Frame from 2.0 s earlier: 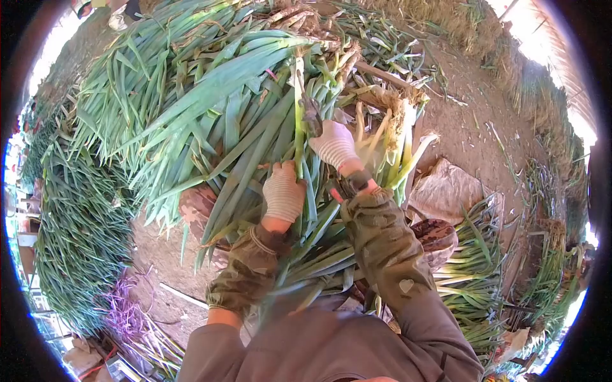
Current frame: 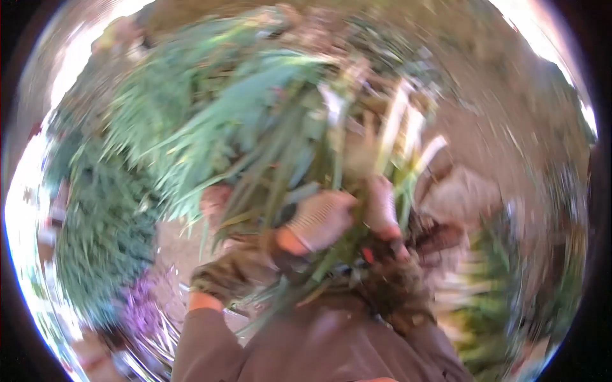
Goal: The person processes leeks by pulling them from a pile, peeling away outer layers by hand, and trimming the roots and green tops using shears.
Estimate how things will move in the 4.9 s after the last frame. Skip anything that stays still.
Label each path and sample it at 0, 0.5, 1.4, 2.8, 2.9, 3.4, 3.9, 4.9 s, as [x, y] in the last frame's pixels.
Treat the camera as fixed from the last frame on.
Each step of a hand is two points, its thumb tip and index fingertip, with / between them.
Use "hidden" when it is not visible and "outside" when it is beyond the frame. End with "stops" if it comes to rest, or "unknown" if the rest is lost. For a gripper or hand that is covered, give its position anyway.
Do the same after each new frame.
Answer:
bunch of peeled leeks: [382, 167] [350, 200] [378, 193] [383, 208] [381, 202] [384, 188] [380, 198] [394, 158]
left hand: [350, 214]/[347, 201] [364, 77]/[367, 91] [375, 150]/[376, 141] [371, 148]/[365, 145] [381, 149]/[376, 145] [401, 107]/[398, 115] [405, 112]/[397, 111] [437, 147]/[437, 145]
right hand: [361, 175]/[357, 179] [348, 197]/[343, 203] [384, 183]/[377, 176] [391, 194]/[385, 194] [390, 187]/[386, 185] [380, 180]/[382, 177] [381, 190]/[382, 186] [414, 173]/[427, 159]

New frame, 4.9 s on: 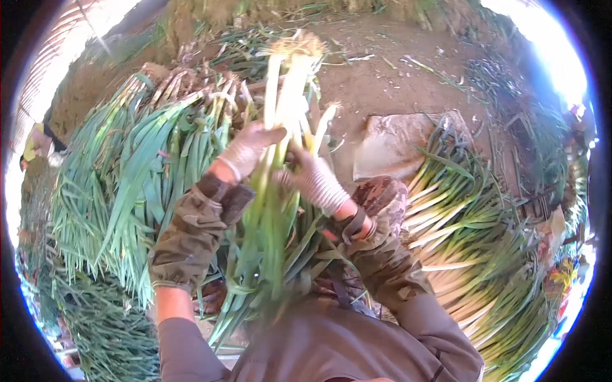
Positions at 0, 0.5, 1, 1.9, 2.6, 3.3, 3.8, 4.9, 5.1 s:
bunch of peeled leeks: [274, 158] [293, 165] [457, 227] hidden hidden hidden hidden hidden hidden
bunch of three thick leeks: [309, 176] [309, 176] [309, 176] [297, 184] [289, 178] [299, 171] [293, 172] [308, 179] [312, 171]
left hand: [285, 131]/[291, 127] [323, 181]/[340, 161] [203, 147]/[203, 139] [285, 183]/[279, 181] [285, 190]/[280, 188] [299, 201]/[296, 186] [263, 101]/[255, 103] [247, 87]/[247, 89] [209, 62]/[206, 61]
right hand: [279, 167]/[290, 145] [384, 97]/[378, 85] [435, 235]/[442, 230] [347, 174]/[346, 172] [289, 169]/[295, 164] [291, 159]/[294, 148] [286, 180]/[285, 160] [299, 181]/[299, 158] [305, 179]/[301, 161]

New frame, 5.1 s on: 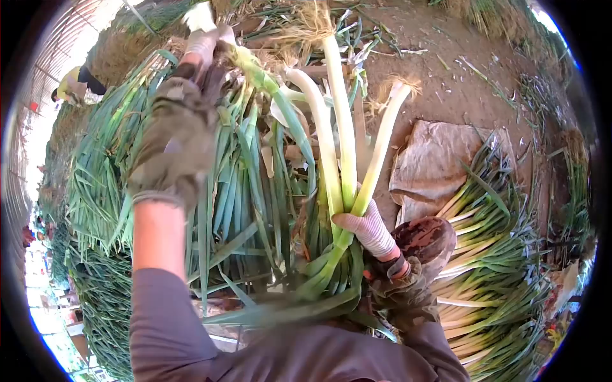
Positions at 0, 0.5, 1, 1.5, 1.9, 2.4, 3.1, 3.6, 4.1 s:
bunch of three thick leeks: [346, 205] [347, 203] [331, 219] [330, 212] [278, 203] [190, 347] [137, 254] outside [331, 16]
left hand: [236, 44]/[233, 42] [337, 122]/[328, 97] outside/[310, 2] [333, 174]/[320, 150] [307, 140]/[303, 121] [266, 182]/[293, 126] [257, 161]/[223, 113] [274, 195]/[259, 141] [222, 119]/[214, 98]
right hand: [336, 217]/[335, 190] [323, 208]/[326, 187] [308, 216]/[314, 191] [313, 210]/[320, 187] [311, 190]/[325, 148] [294, 53]/[155, 76] unknown

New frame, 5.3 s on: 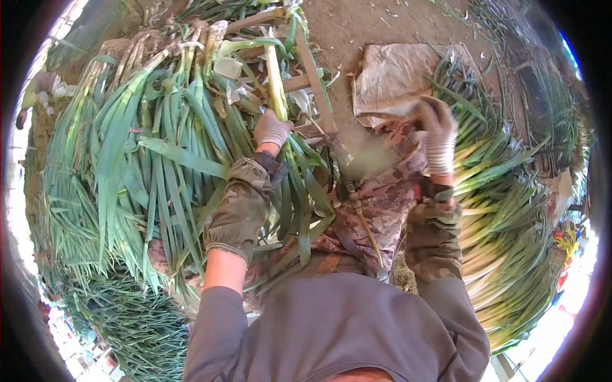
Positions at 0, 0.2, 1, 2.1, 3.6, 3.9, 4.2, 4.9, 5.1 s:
metal trimming tool: [342, 167] [342, 167] [342, 167] [342, 167] [342, 167] [342, 167] [342, 167] [336, 179] [332, 162]
slender white-stemmed leek: [284, 129] [279, 137] [288, 135] [287, 131] [399, 37] [500, 186] [495, 185] hidden hidden
loose outer leek leaves: hidden hidden [263, 83] [248, 95] [248, 95] [248, 95] [253, 92] outside outside
left hand: [291, 125]/[275, 120] [288, 135]/[274, 128] [254, 125]/[249, 125] [245, 40]/[246, 33] [271, 52]/[260, 41] [256, 99]/[225, 90] [266, 105]/[244, 103] [153, 24]/[137, 13] [135, 116]/[107, 98]
right hand: [419, 107]/[418, 101] [292, 119]/[299, 117] [276, 110]/[277, 114] [281, 126]/[281, 142] [493, 80]/[497, 70] [477, 200]/[478, 207] [450, 203]/[456, 205] [335, 170]/[349, 143] [333, 180]/[353, 155]

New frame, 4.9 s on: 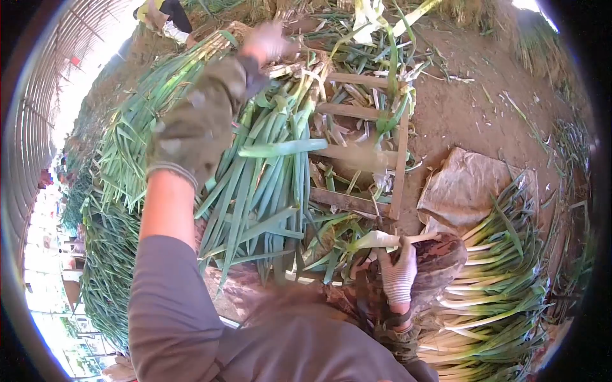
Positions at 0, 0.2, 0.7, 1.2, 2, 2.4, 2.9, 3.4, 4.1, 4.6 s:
metal trimming tool: [379, 260] [383, 244] [349, 237] [352, 206] [358, 209] [352, 207] [339, 235] [345, 257] [369, 244] [382, 226]
leek with pointed stem: hidden hidden hidden [252, 119] [277, 176] [244, 176] [255, 171] [258, 171] [274, 206] [185, 183]
loose outer leek leaves: [373, 21] [360, 38] [360, 38] [360, 38] hidden hidden hidden hidden hidden hidden
left hand: [295, 44]/[283, 22] [240, 111]/[223, 79] [230, 108]/[220, 89] [238, 147]/[232, 134] [277, 227]/[267, 206] [232, 226]/[221, 204] [268, 208]/[254, 178] [256, 202]/[254, 181] [278, 240]/[271, 225] [181, 231]/[164, 216]
right hand: [383, 253]/[404, 237] [376, 260]/[401, 247] [345, 262]/[348, 255] [338, 243]/[355, 215] [352, 232]/[363, 217] [338, 228]/[346, 213] [324, 268]/[333, 243] [336, 292]/[343, 265] [350, 268]/[359, 244] [359, 255]/[364, 243]

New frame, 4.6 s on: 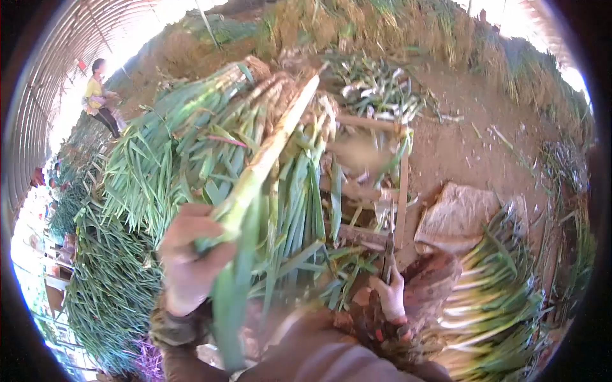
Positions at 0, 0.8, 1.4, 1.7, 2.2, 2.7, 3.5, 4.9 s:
metal trimming tool: [389, 253] [365, 298] [360, 291] [362, 269] [368, 221] [375, 223] [378, 281] [363, 243]
leek with pointed stem: [239, 201] [351, 255] [352, 250] [352, 247] [354, 244] [353, 239] [361, 257] [354, 226]
leafy unpeeled leek: hidden hidden hidden hidden hidden hidden [304, 196] [309, 164]
left hand: [227, 247]/[216, 230] [347, 255]/[340, 242] [349, 256]/[341, 245] [350, 257]/[343, 246] [354, 258]/[345, 246] [356, 255]/[351, 241] [369, 269]/[364, 255] [305, 160]/[303, 150]
right hand: [374, 277]/[377, 267] [357, 319]/[374, 298] [359, 312]/[369, 291] [360, 286]/[369, 270] [365, 241]/[376, 229] [370, 246]/[377, 234] [373, 299]/[382, 281] [355, 263]/[363, 244]

